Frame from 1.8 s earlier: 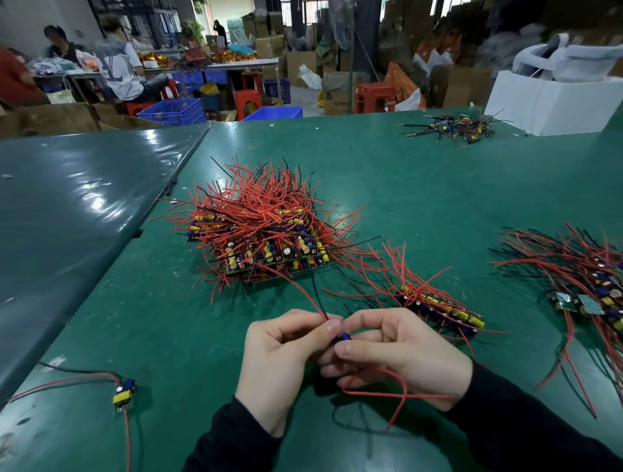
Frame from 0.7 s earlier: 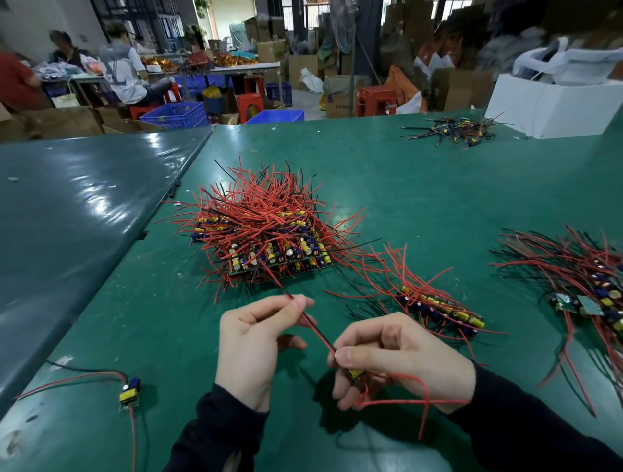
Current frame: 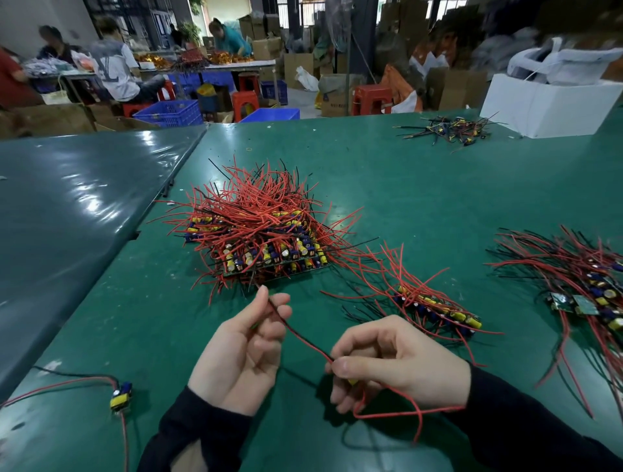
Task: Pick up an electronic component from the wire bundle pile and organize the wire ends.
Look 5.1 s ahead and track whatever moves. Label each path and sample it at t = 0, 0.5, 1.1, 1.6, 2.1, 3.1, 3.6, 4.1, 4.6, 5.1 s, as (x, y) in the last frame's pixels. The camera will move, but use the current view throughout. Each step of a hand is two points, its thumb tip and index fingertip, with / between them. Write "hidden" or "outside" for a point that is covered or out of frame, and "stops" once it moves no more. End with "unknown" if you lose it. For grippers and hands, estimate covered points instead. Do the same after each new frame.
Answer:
small circuit board with red and black wires: (351, 379) (351, 388) (354, 389) (358, 373) (357, 323) (368, 302) (367, 310) (368, 313) (376, 300) (378, 285)
left hand: (273, 293)/(285, 302) (265, 288)/(267, 311) (263, 289)/(256, 316) (250, 274)/(290, 277) (367, 360)/(363, 357) (368, 336)/(382, 354) (331, 299)/(378, 371) (364, 349)/(380, 380) (355, 334)/(372, 364) (355, 330)/(369, 350)
right hand: (331, 366)/(330, 371) (329, 376)/(330, 380) (331, 380)/(331, 383) (336, 368)/(329, 366) (352, 333)/(345, 314) (369, 298)/(361, 289) (368, 305)/(359, 294) (372, 306)/(359, 296) (355, 325)/(344, 324) (366, 300)/(360, 315)

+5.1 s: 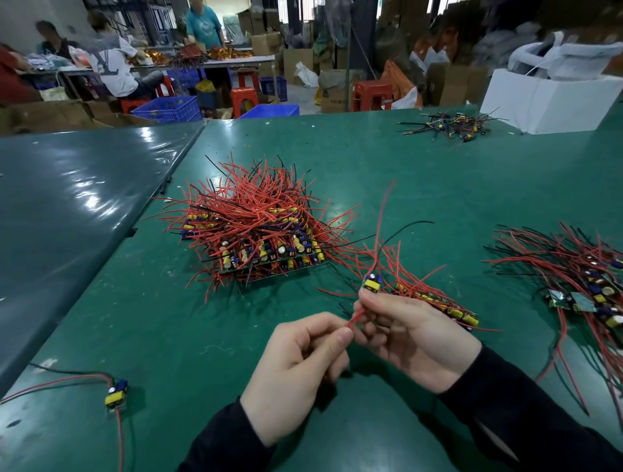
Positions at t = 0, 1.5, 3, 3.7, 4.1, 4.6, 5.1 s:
small circuit board with red and black wires: (373, 283) (394, 264) (381, 274) (355, 302) (367, 288) (377, 278) (378, 276)
left hand: (349, 328)/(364, 348) (371, 357)/(376, 385) (388, 414)/(357, 394) (373, 342)/(377, 338) (368, 359)/(382, 367) (360, 355)/(380, 367) (369, 358)/(380, 376)
right hand: (360, 298)/(354, 313) (378, 278)/(369, 289) (369, 289)/(361, 304) (346, 323)/(356, 334) (355, 309)/(356, 321) (364, 303)/(358, 311) (364, 298)/(355, 305)

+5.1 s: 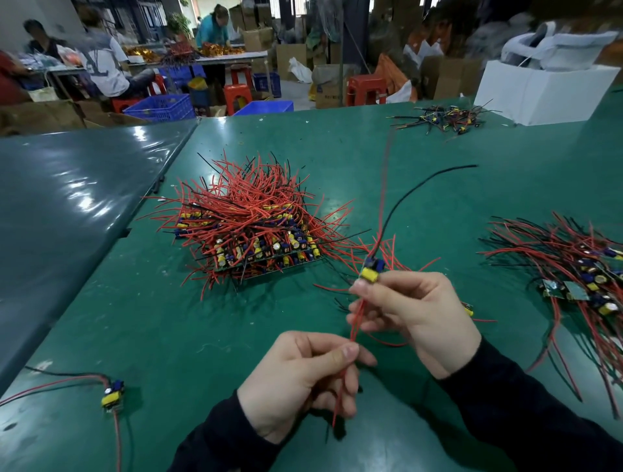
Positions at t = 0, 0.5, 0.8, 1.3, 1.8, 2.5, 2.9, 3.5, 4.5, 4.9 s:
small circuit board with red and black wires: (372, 270) (382, 261) (396, 256) (416, 257) (407, 263) (427, 258) (402, 270) (408, 271) (417, 277) (411, 282)
left hand: (365, 351)/(376, 369) (352, 340)/(373, 359) (341, 328)/(351, 350) (337, 324)/(334, 335) (348, 328)/(323, 354) (353, 331)/(347, 358) (352, 347)/(348, 348) (360, 353)/(369, 357) (326, 315)/(331, 340) (327, 327)/(326, 349)
right hand: (359, 292)/(350, 299) (354, 304)/(337, 311) (353, 303)/(345, 313) (357, 291)/(359, 302) (348, 297)/(350, 313) (358, 283)/(353, 290) (346, 308)/(339, 315) (349, 306)/(337, 309) (351, 294)/(345, 302) (345, 298)/(343, 305)

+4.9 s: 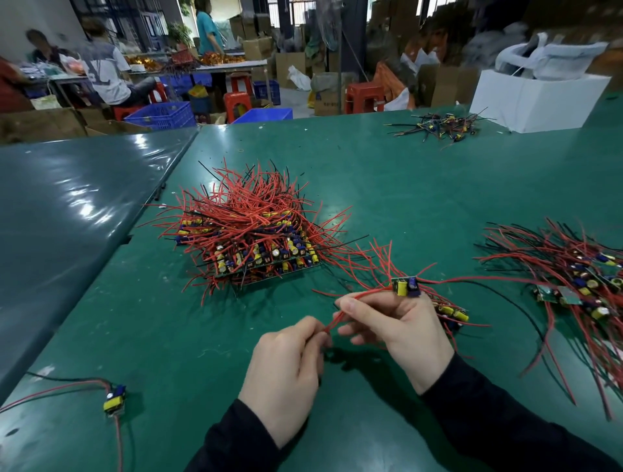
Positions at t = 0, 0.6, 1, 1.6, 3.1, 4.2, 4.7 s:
small circuit board with red and black wires: (406, 287) (404, 289) (395, 281) (395, 287) (388, 291) (364, 326) (382, 323)
left hand: (325, 332)/(324, 353) (323, 326)/(320, 341) (320, 322)/(325, 341) (322, 320)/(320, 334) (292, 306)/(298, 331) (363, 355)/(366, 377) (380, 388)/(378, 408)
right hand: (343, 303)/(340, 310) (339, 309)/(336, 315) (351, 294)/(336, 296) (359, 286)/(353, 288) (355, 290)/(350, 317) (347, 295)/(329, 329) (371, 291)/(340, 325)

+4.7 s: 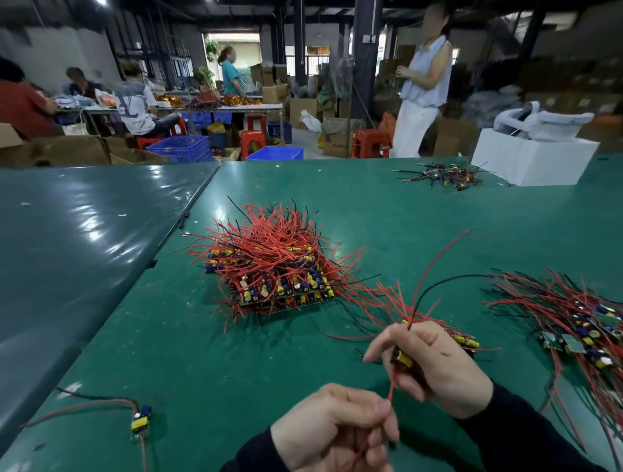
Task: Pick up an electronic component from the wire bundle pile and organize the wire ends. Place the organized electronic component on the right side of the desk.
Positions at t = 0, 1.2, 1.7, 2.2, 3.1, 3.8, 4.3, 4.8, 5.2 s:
strip of wired circuit boards: (450, 341) (450, 341) (423, 333) (356, 344) (394, 375) (415, 357) (435, 344) stops
small circuit board with red and black wires: hidden hidden hidden hidden (354, 380) (311, 320) (331, 327) (362, 324) (370, 314)
left hand: (403, 417)/(400, 438) (353, 348)/(374, 370) (305, 334)/(323, 343) (334, 347)/(333, 336) (359, 355)/(358, 369) (309, 318)/(318, 334) (334, 337)/(334, 342) (328, 340)/(334, 328) (317, 323)/(350, 330)
right hand: (396, 326)/(363, 357) (606, 309)/outside (413, 341)/(425, 333) (344, 360)/(348, 352) (365, 389)/(373, 387) (381, 374)/(388, 371) (416, 292)/(420, 271) (359, 341)/(358, 326) (371, 329)/(361, 318)

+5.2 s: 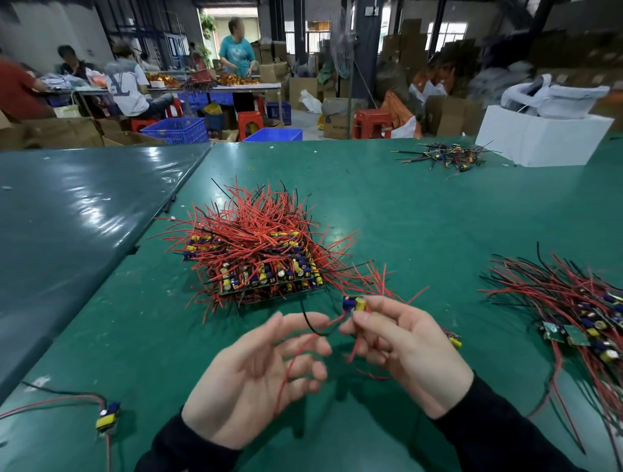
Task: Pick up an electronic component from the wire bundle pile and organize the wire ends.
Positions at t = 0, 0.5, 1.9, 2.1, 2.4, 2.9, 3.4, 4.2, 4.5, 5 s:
small circuit board with red and black wires: (354, 305) (331, 329) (322, 354) (322, 361) (318, 364) (319, 372) (332, 394) (341, 407) (347, 403) (355, 396)
left hand: (287, 317)/(330, 323) (273, 313)/(310, 297) (318, 342)/(335, 325) (321, 342)/(337, 336) (318, 347)/(324, 339) (313, 336)/(320, 331) (323, 347)/(324, 339) (306, 352)/(316, 322) (310, 340)/(318, 336) (286, 341)/(295, 309)
right hand: (353, 321)/(345, 308) (333, 334)/(321, 368) (317, 361)/(326, 373) (315, 367)/(334, 388) (314, 366)/(331, 391) (312, 369)/(322, 390) (313, 373)/(310, 384) (311, 372)/(320, 409) (313, 372)/(319, 406) (317, 373)/(335, 401)

